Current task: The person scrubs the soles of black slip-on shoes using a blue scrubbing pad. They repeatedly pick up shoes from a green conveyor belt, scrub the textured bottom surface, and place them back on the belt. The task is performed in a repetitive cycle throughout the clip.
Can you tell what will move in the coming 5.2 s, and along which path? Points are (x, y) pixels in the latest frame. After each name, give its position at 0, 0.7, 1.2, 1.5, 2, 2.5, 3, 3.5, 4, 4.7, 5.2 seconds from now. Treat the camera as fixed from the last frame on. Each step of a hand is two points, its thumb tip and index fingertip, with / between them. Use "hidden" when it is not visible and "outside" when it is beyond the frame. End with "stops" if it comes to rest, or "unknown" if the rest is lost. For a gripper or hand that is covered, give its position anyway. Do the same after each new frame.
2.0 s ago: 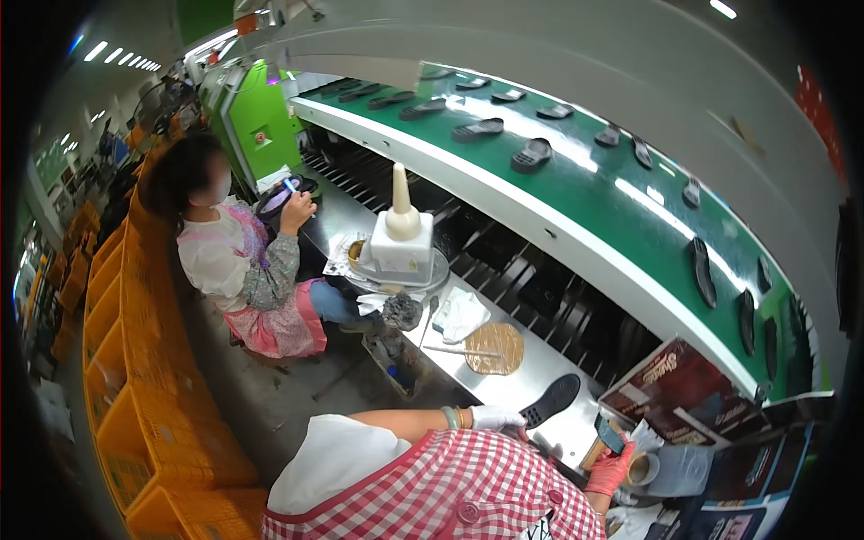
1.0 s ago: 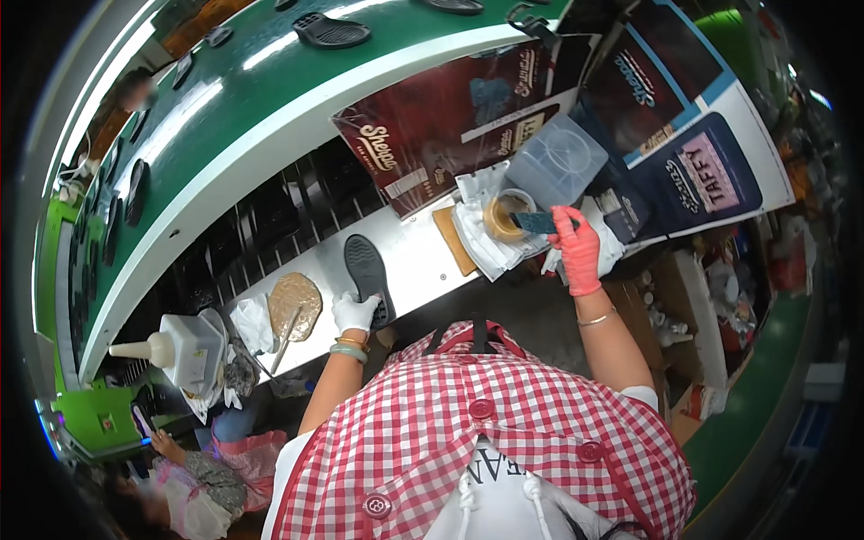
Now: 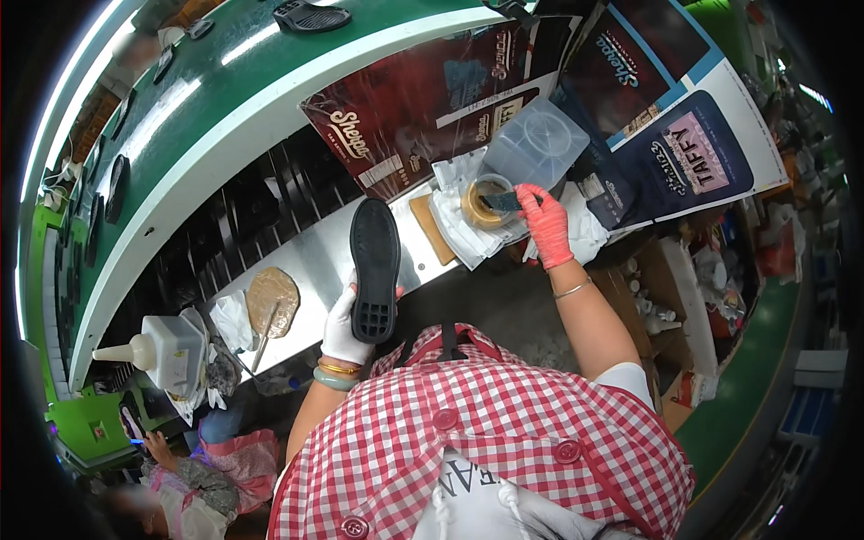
blue scrubbing pad: (504, 201) (397, 247) (365, 253) (357, 280) (356, 312) (349, 320) (342, 327) (421, 293) (508, 205) (437, 230) (352, 276)
black shoe sole: (374, 270) (355, 269) (350, 266) (333, 253) (337, 257) (379, 302) (385, 310) (391, 303) (352, 294) (346, 262) (320, 249)
left hand: (349, 285)/(370, 266) (303, 292)/(356, 264) (300, 292)/(349, 257) (295, 284)/(329, 245) (294, 285)/(339, 247) (323, 261)/(389, 267) (337, 255)/(397, 282) (350, 261)/(399, 287) (317, 313)/(350, 297) (315, 296)/(355, 274) (300, 306)/(339, 263)
right hand: (520, 192)/(516, 194) (433, 213)/(417, 214) (391, 222)/(381, 224) (376, 248)/(367, 251) (368, 284)/(362, 285) (347, 284)/(351, 293) (336, 298)/(345, 305) (433, 259)/(431, 264) (520, 192)/(519, 193) (478, 195)/(461, 202) (387, 248)/(372, 244)

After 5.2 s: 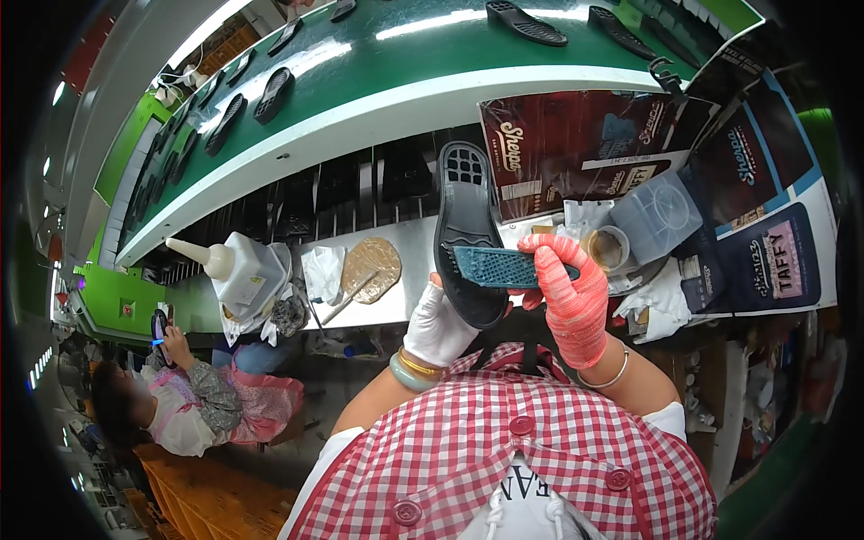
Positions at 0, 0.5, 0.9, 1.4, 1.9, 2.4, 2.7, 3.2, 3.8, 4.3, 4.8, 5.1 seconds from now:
blue scrubbing pad: (498, 267) (507, 250) (526, 209) (507, 266) (495, 301) (477, 301) (477, 301) (504, 307) (527, 306) (528, 277) (578, 220) (581, 223)
black shoe sole: (468, 235) (473, 242) (481, 253) (478, 243) (487, 248) (485, 294) (484, 303) (486, 311) (481, 316) (473, 298) (382, 320) (400, 323)
left hand: (432, 276)/(478, 254) (440, 293)/(487, 257) (448, 316)/(491, 276) (440, 281)/(490, 263) (429, 261)/(480, 253) (454, 264)/(495, 273) (458, 267)/(493, 283) (443, 271)/(473, 298) (446, 276)/(481, 300) (432, 284)/(472, 285) (356, 300)/(327, 241) (387, 325)/(352, 290)
right hand: (539, 254)/(524, 246) (546, 239)/(534, 230) (567, 194)/(555, 189) (543, 247)/(530, 248) (524, 285)/(511, 284) (496, 277)/(487, 285) (494, 277)/(490, 284) (519, 286)/(514, 290) (558, 307)/(551, 298) (598, 287)/(580, 272) (625, 222)/(610, 214) (626, 222)/(612, 215)

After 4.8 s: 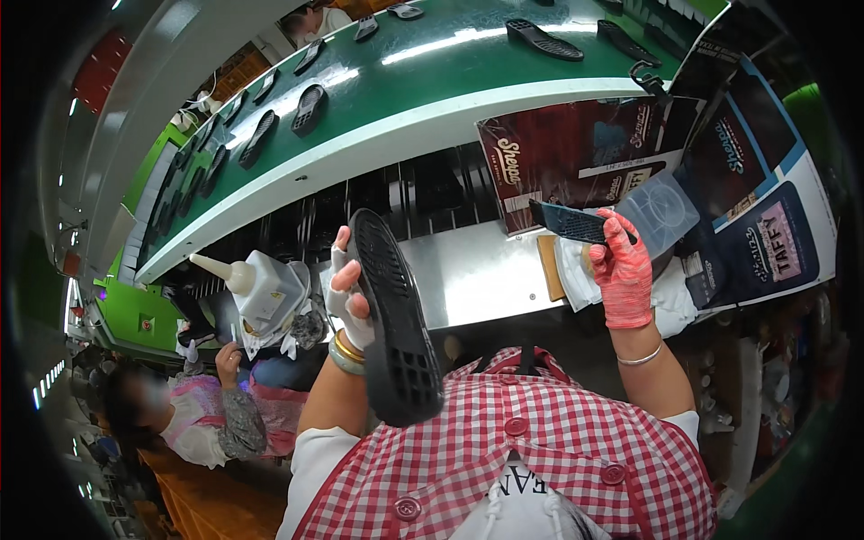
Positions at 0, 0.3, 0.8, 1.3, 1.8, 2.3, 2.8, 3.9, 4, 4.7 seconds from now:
blue scrubbing pad: (571, 223) (576, 225) (591, 218) (600, 241) (632, 264) (622, 258) (616, 262) (526, 276) (525, 283) (518, 304)
black shoe sole: (394, 317) (410, 314) (394, 183) (487, 50) stops
black shoe sole: (309, 109) (309, 109) (309, 109) (309, 109) (317, 104) (452, 251) (491, 273) (503, 247) (504, 244) (519, 293)
left hand: (371, 299)/(344, 248) (398, 319)/(366, 284) (426, 228)/(400, 167) (419, 87)/(423, 84) (310, 95)/(314, 94) (436, 278)/(448, 269) (462, 281)/(489, 281) (454, 260)/(495, 245) (460, 256)/(501, 242) (481, 256)/(537, 274)
right hand: (614, 221)/(601, 215) (617, 221)/(604, 216) (628, 216)/(616, 214) (636, 246)/(629, 242) (654, 261)/(648, 262) (633, 252)/(631, 253) (632, 254)/(627, 254) (555, 259)/(543, 261) (552, 266)/(541, 267) (534, 273)/(529, 285)

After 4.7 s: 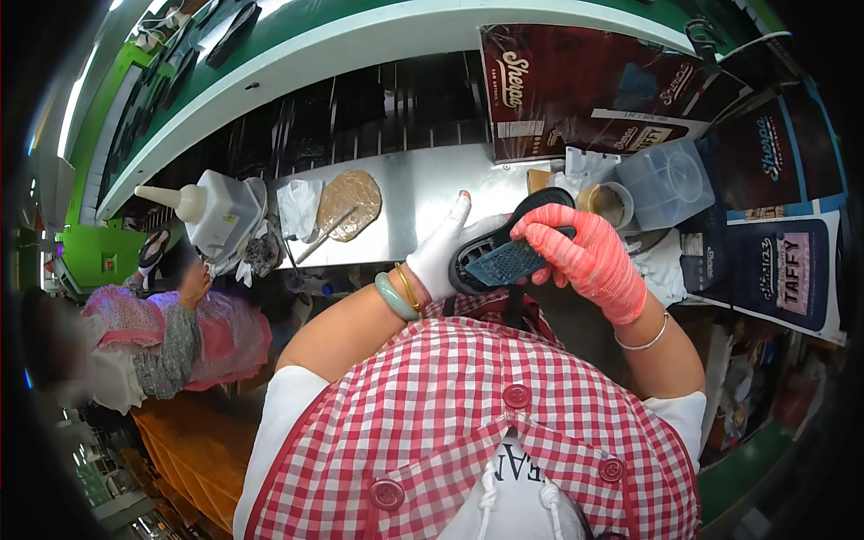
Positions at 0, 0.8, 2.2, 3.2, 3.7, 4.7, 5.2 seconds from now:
blue scrubbing pad: (505, 263) (502, 264) (565, 213) (548, 166) (526, 209) (474, 256) (473, 260)
black shoe sole: (506, 246) (485, 259) (476, 194) (514, 186) (508, 183) (478, 252) (468, 252)
left hand: (463, 190)/(528, 220) (480, 191)/(509, 257) (422, 204)/(472, 203) (446, 235)/(498, 200) (446, 214)/(500, 198) (456, 210)/(500, 233) (453, 209)/(485, 240)
right hand: (532, 229)/(520, 240) (523, 237)/(517, 242) (619, 204)/(600, 200) (600, 162)/(583, 151) (572, 193)/(554, 190) (493, 224)/(486, 228) (496, 228)/(490, 236)

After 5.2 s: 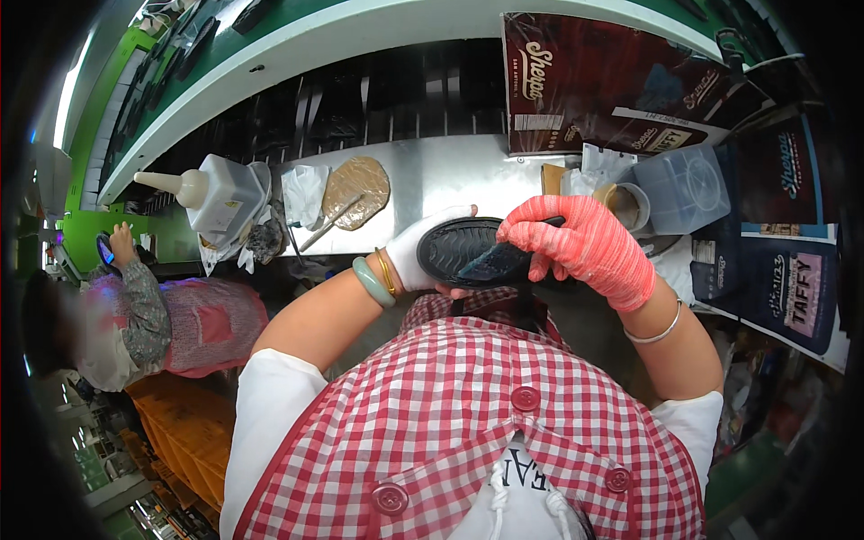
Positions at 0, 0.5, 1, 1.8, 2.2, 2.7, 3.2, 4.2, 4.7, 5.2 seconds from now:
blue scrubbing pad: (489, 262) (517, 266) (494, 246) (559, 111) (509, 114) (280, 130) (291, 154) (560, 162) (374, 145) (440, 143)
black shoe sole: (483, 252) (479, 258) (471, 241) (299, 225) (292, 184) (314, 175) (307, 181) outside stops
left hand: (467, 204)/(499, 237) (453, 204)/(477, 237) (432, 190)/(481, 220) (274, 188)/(186, 263) (256, 159)/(181, 199) (277, 175)/(224, 133) (271, 162)/(218, 145) unknown
right hand: (515, 230)/(508, 237) (554, 245)/(547, 248) (538, 266)/(529, 240) (619, 117)/(600, 106) (570, 102)/(555, 94) (308, 95)/(308, 86) (335, 105)/(324, 103) (596, 143)/(590, 120) (446, 141)/(439, 114) (476, 121)/(470, 106)

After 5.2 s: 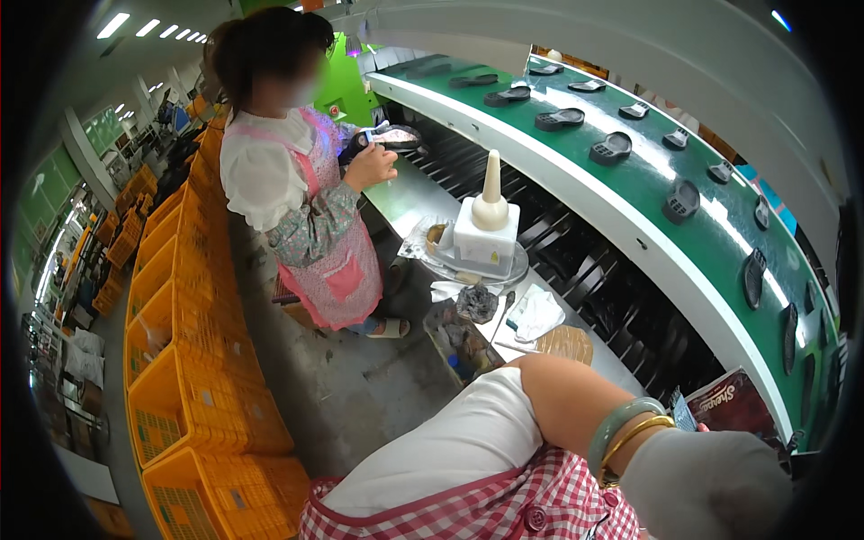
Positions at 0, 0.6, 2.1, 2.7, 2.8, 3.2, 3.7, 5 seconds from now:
blue scrubbing pad: (683, 412) (683, 420) (703, 412) (690, 397) (688, 399) (682, 395) stops
black shoe sole: (682, 201) (682, 201) (689, 204) (692, 208) (691, 208) (690, 204) (683, 191) (580, 119)
right hand: (707, 420)/(707, 408) (705, 420)/(702, 409) (694, 433)/(707, 423) (676, 424)/(692, 414) (674, 426)/(691, 416) (668, 422)/(683, 412) stops

